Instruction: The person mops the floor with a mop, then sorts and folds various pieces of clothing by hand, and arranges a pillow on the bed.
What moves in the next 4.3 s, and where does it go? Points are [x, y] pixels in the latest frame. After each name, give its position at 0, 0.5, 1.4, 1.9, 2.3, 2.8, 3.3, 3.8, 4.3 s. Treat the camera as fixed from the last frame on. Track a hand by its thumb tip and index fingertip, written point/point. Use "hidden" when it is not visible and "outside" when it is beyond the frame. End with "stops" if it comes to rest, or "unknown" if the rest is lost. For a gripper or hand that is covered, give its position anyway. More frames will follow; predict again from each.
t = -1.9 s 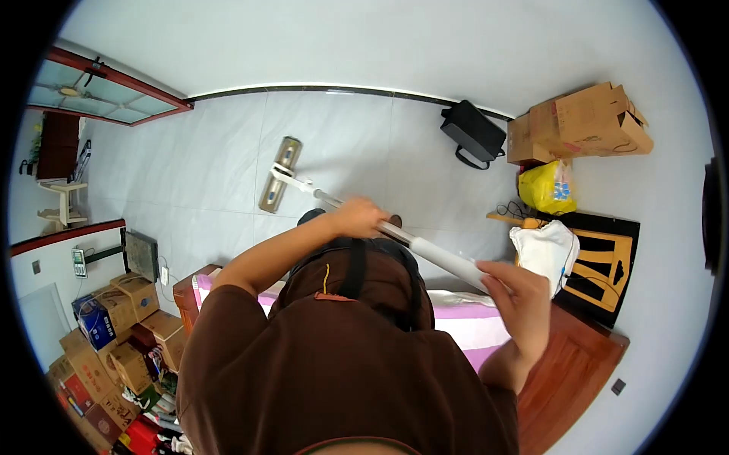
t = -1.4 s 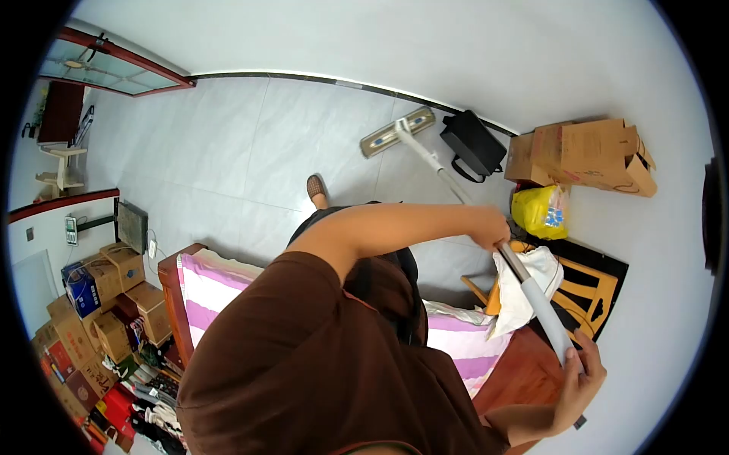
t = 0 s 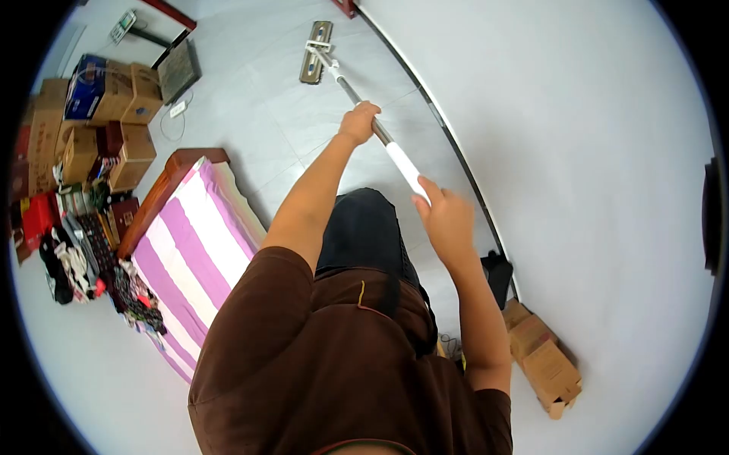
flat mop with white and steel handle: [360, 105] [388, 221] [348, 270] [248, 158] [220, 105] [210, 28] [185, 20] [194, 30] [169, 65]
left hand: [371, 123]/[378, 114] [423, 241]/[424, 235] [393, 298]/[397, 294] [298, 183]/[304, 178] [263, 130]/[260, 105] [237, 55]/[230, 36] [218, 39]/[212, 21] [227, 37]/[223, 37] [193, 76]/[194, 79]
right hand: [415, 198]/[423, 182] [479, 347]/[483, 331] [440, 409]/[444, 382] [281, 279]/[287, 251] [235, 171]/[246, 150] [244, 33]/[250, 25] [202, 28]/[213, 20] outside outside

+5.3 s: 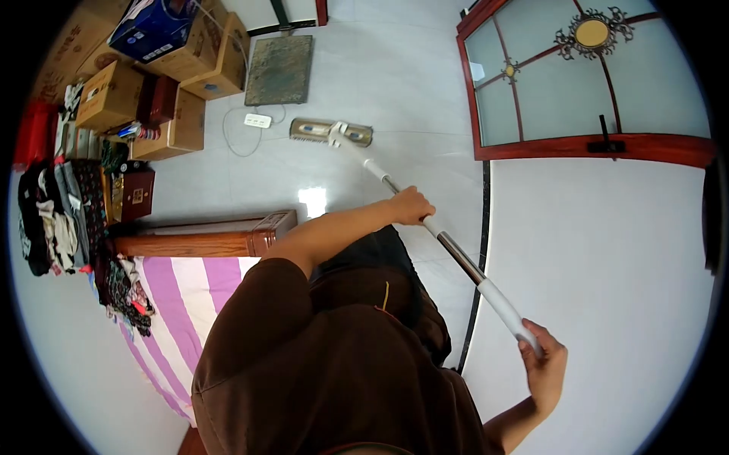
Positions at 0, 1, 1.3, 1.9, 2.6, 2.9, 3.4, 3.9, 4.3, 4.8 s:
flat mop with white and steel handle: [431, 224] [449, 187] [463, 141] [472, 64] [511, 50] [474, 12] [517, 30] [515, 19] outside outside
left hand: [420, 223]/[423, 217] [452, 228]/[453, 224] [458, 175]/[464, 171] [447, 74]/[457, 73] [504, 93]/[509, 93] [456, 38]/[463, 37] [514, 64]/[520, 67] [518, 61]/[517, 59] outside [476, 7]/[479, 6]
right hand: [523, 343]/[528, 325] [507, 343]/[509, 308] [527, 265]/[526, 239] [522, 115]/[517, 102] [605, 117]/[596, 102] [527, 43]/[526, 37] [609, 83]/[604, 79] [606, 50]/[602, 55] outside outside

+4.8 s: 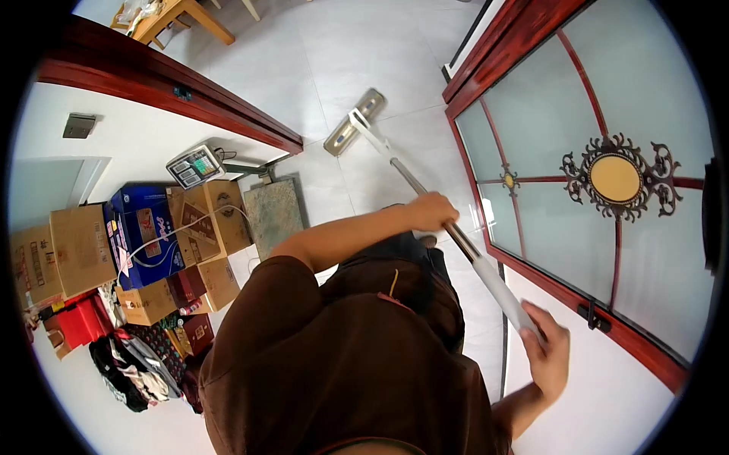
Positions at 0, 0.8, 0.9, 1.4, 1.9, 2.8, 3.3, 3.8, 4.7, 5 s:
flat mop with white and steel handle: [433, 205] [416, 112] [419, 105] [497, 66] [405, 21] [159, 47] hidden hidden hidden hidden
left hand: [443, 228]/[447, 224] [413, 136]/[416, 133] [413, 129]/[416, 127] [491, 95]/[496, 89] [413, 53]/[413, 47] [252, 127]/[243, 124] [289, 211]/[289, 217] [355, 206]/[356, 212] [368, 278]/[368, 281] [367, 304]/[368, 306]
right hand: [525, 330]/[528, 305] [513, 158]/[508, 144] [514, 148]/[508, 134] [610, 94]/[600, 76] outside outside [130, 27]/[130, 32] [124, 51]/[124, 60] [266, 146]/[269, 144] [283, 223]/[280, 225]

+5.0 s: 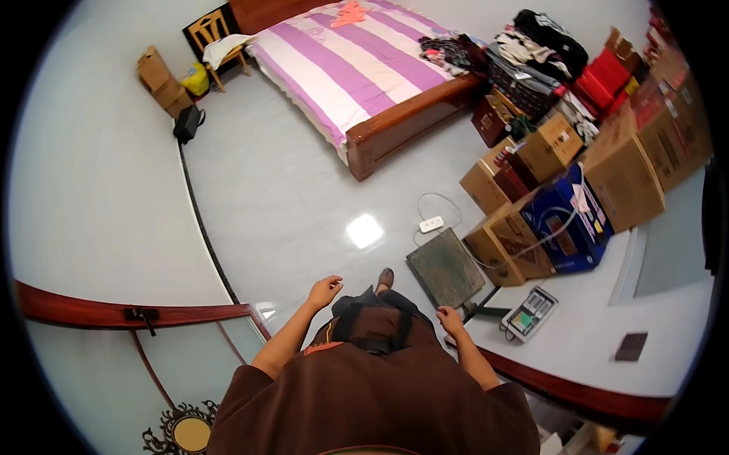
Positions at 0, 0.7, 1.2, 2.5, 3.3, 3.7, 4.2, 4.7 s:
maroon garment: [474, 57] [474, 57] [474, 57] [474, 57] [474, 57] [474, 57] [467, 45] [448, 27]
black cap: hidden hidden hidden [469, 43] [469, 43] [469, 43] [467, 35] [464, 14]
left hand: [342, 286]/[341, 280] [315, 227]/[314, 227] [319, 154]/[317, 155] [419, 79]/[415, 82] [441, 59]/[437, 63] [453, 56]/[450, 58] [450, 57]/[446, 61] [445, 32]/[450, 37]
right hand: [437, 313]/[440, 308] [417, 210]/[416, 207] [423, 180]/[425, 180] [476, 94]/[477, 96] [476, 47]/[480, 44] [466, 46]/[472, 40] [471, 41]/[473, 39] [464, 19]/[460, 19]

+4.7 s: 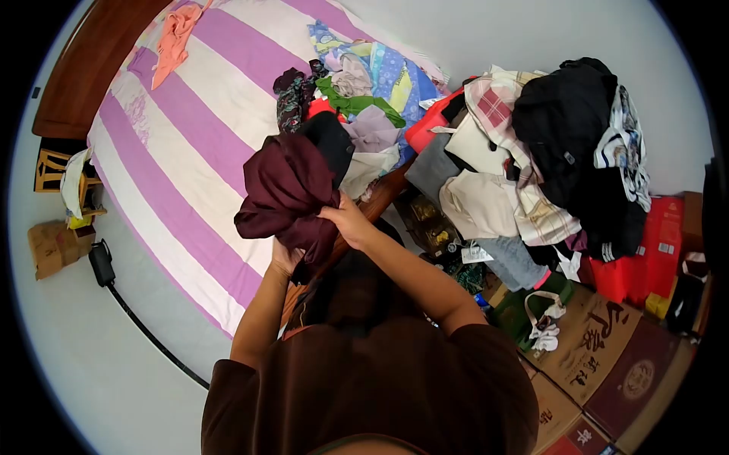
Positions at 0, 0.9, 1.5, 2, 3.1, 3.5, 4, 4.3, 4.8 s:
maroon garment: [287, 193] [331, 242] [366, 259] [421, 286] [364, 259] [324, 254] [440, 246] [644, 210] [608, 155]
black cap: [328, 140] [394, 227] [447, 266] [532, 345] [495, 374] stops
left hand: [283, 218]/[302, 212] [322, 268]/[329, 258] [357, 272]/[358, 257] [418, 284]/[419, 271] [351, 263]/[354, 250] [314, 249]/[322, 238] [328, 233]/[341, 224] [326, 233]/[335, 223] [302, 239]/[307, 232]
right hand: [318, 212]/[311, 187] [338, 270]/[336, 248] [429, 289]/[415, 271] [520, 361]/[523, 352] [389, 310]/[407, 266] [338, 274]/[340, 241] [475, 253]/[476, 228] [674, 256]/[676, 236] [587, 161]/[607, 151]

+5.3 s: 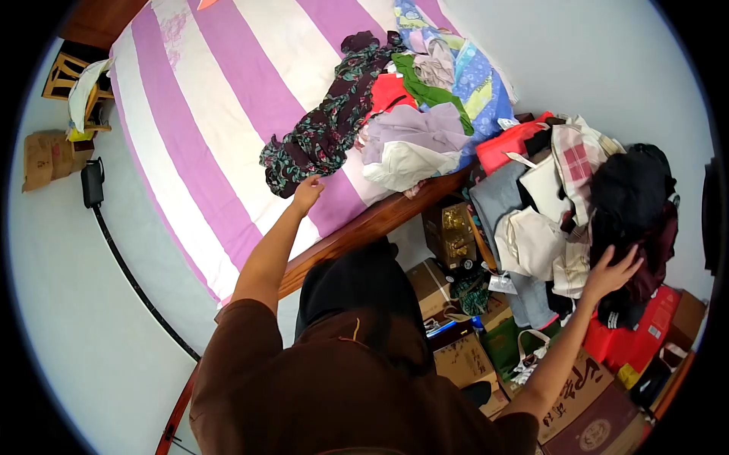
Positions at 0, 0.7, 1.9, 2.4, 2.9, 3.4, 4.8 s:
dark floral garment: [328, 123] [330, 123] [414, 333] [407, 328] [357, 346] [365, 361] [396, 359]
left hand: [324, 184]/[320, 177] [321, 180]/[320, 178] [412, 291]/[422, 282] [434, 363]/[447, 350] [368, 385]/[384, 369] [283, 321]/[294, 303] [223, 320]/[241, 308]
right hand: [615, 245]/[638, 244] [388, 277]/[391, 257] [440, 415]/[437, 408] [428, 391]/[434, 375] [375, 409]/[371, 400] outside/[437, 442] [520, 406]/[517, 399]

